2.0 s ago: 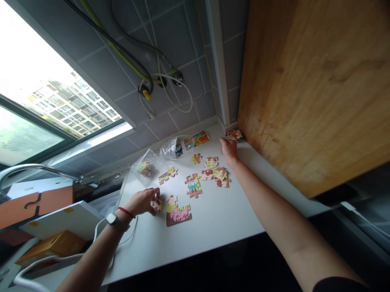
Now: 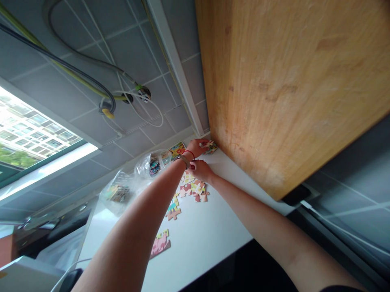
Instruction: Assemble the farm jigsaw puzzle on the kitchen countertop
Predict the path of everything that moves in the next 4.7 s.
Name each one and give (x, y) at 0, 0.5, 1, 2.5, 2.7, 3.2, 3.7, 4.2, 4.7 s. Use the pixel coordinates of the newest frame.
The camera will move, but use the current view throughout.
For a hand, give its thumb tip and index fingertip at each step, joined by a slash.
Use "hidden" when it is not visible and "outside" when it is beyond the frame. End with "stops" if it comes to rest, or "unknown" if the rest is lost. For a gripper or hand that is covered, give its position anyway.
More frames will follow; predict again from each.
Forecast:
small stack of colorful puzzle pieces: (210, 146) (210, 147) hidden (170, 195) (173, 191) (195, 157) (204, 156) (197, 161) (196, 160)
pink cow-snout puzzle piece: hidden hidden hidden hidden hidden hidden hidden (192, 156) (171, 197)
right hand: (187, 169)/(189, 172) (188, 170)/(189, 173) (187, 169)/(187, 172) (175, 182)/(172, 178) (171, 202)/(165, 185) (189, 158)/(192, 152) (200, 157)/(203, 151) (189, 155)/(195, 155) (170, 190)/(176, 191)

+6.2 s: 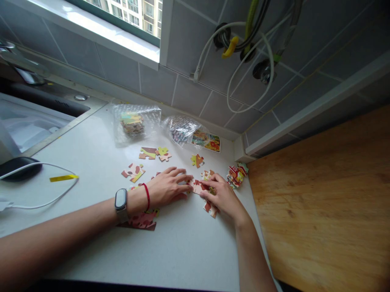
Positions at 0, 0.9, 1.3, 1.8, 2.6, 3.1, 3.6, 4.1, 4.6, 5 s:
pink cow-snout puzzle piece: (191, 186) (189, 187) (187, 187) (181, 186) stops
yellow and tan puzzle piece: hidden hidden hidden (216, 198) (216, 198) (216, 198) (217, 198) (218, 197) (236, 198) (231, 206)
left hand: (187, 196)/(192, 190) (187, 194)/(188, 194) (182, 191)/(185, 193) (178, 173)/(181, 174) (162, 175)/(164, 178) (162, 177)/(165, 180) (162, 175)/(164, 179) (162, 175)/(164, 179) (161, 174)/(164, 177) (158, 173)/(162, 174)
right hand: (201, 192)/(198, 182) (207, 181)/(204, 174) (199, 188)/(202, 187) (231, 169)/(228, 183) (234, 172)/(228, 182) (230, 173)/(235, 171) (210, 193)/(207, 184) (215, 209)/(219, 194) (232, 200)/(232, 193) (229, 207)/(230, 196)

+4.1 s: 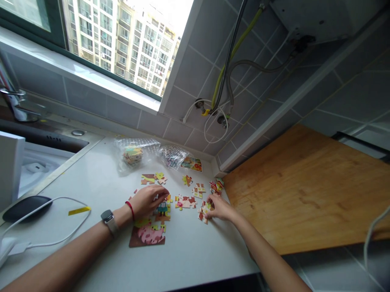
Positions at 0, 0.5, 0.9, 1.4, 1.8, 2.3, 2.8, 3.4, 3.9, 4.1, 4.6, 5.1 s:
yellow and tan puzzle piece: (207, 208) (219, 206) (217, 212) (218, 213) (219, 214) stops
pink and brown cow-patch puzzle piece: hidden hidden hidden (217, 213) (224, 220) (220, 222) (219, 218) (176, 196) (180, 193) (184, 191) (213, 185) hidden
left hand: (167, 194)/(167, 198) (166, 194)/(166, 197) (163, 193)/(164, 194) (160, 193)/(161, 196) (158, 190)/(159, 193) (160, 191)/(161, 193) (161, 190)/(163, 191) (163, 196)/(166, 195) (163, 204)/(168, 200) (164, 208)/(167, 203) (164, 206)/(167, 204) (153, 195)/(163, 196)
right hand: (206, 218)/(207, 205) (217, 208)/(216, 203) (216, 213)/(215, 205) (212, 214)/(215, 207) (218, 215)/(220, 214) (221, 216)/(217, 213) (215, 218)/(212, 216) (178, 193)/(175, 191) (181, 193)/(179, 190) (187, 190)/(185, 189) (209, 183)/(208, 186) (214, 187)/(217, 183)

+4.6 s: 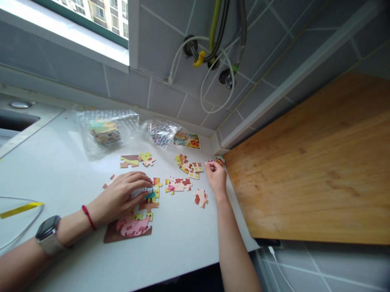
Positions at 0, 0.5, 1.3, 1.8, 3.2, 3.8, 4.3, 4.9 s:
red hat puzzle piece: hidden (215, 163) (202, 159) (151, 176) (154, 171) stops
left hand: (148, 193)/(153, 189) (131, 182)/(146, 182) (140, 182)/(148, 182) (140, 179)/(148, 175) (142, 186)/(152, 178) (144, 189)/(154, 177) (144, 191)/(152, 181) (141, 211)/(153, 188)
right hand: (206, 163)/(206, 166) (213, 166)/(217, 161) (207, 161)/(207, 161) (160, 180)/(158, 174) (153, 208)/(149, 196) (154, 208)/(149, 197) (156, 207)/(152, 194) (176, 188)/(174, 183)

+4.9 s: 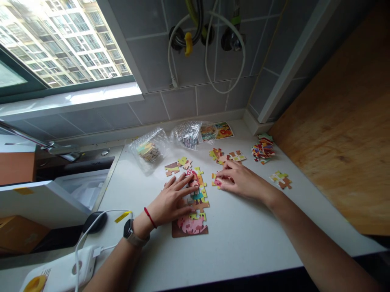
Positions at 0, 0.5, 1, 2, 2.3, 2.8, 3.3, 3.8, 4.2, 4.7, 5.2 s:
puzzle section with farmer in blue overalls: (197, 194) (205, 199) (203, 198) (223, 188) stops
red hat puzzle piece: (193, 173) (198, 176) (197, 176) (210, 172) stops
yellow-green and orange puzzle piece: (216, 154) (216, 154) (216, 154) (216, 154) (216, 154) (216, 154) (216, 154) (215, 153) (214, 149) (197, 209) (196, 213)
left hand: (194, 210)/(198, 188) (186, 194)/(193, 182) (188, 191)/(194, 185) (188, 191)/(194, 188) (189, 190)/(194, 191) (189, 189)/(193, 191) (187, 185)/(191, 187) (182, 182)/(186, 186) (184, 187)/(187, 186) (183, 194)/(189, 183) (185, 203)/(190, 182)
right hand: (220, 184)/(216, 179) (210, 218)/(199, 201) (210, 214)/(199, 199) (222, 169)/(220, 161) (234, 158)/(237, 147) (233, 159)/(235, 152) (219, 160)/(219, 156) (215, 162)/(218, 152) (207, 149)/(216, 145) (192, 204)/(192, 200) (191, 206)/(193, 204)

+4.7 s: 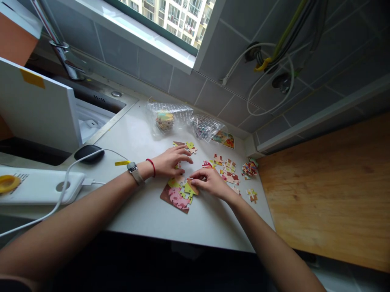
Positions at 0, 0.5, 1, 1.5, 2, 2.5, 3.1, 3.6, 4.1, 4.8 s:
brown, pink and yellow edge puzzle piece: hidden hidden hidden (173, 163) (173, 163) (173, 163) (173, 163) (173, 167) (173, 165) (240, 211)
puzzle corner section with pink pig: (177, 197) (177, 197) (176, 195) (180, 192) (186, 197) stops
left hand: (182, 171)/(192, 165) (179, 179)/(191, 165) (185, 168)/(188, 164) (170, 148)/(181, 145) (166, 146)/(175, 144) (169, 166)/(175, 160) (170, 167)/(168, 165) (168, 166)/(167, 165) (171, 171)/(170, 163) (229, 210)/(234, 196)
right hand: (192, 182)/(189, 179) (187, 183)/(189, 183) (179, 212)/(179, 194) (197, 203)/(192, 195) (207, 197)/(207, 207) (213, 204)/(211, 214) (222, 202)/(214, 209) (217, 201)/(212, 211) (216, 200)/(211, 209) (249, 223)/(243, 218)

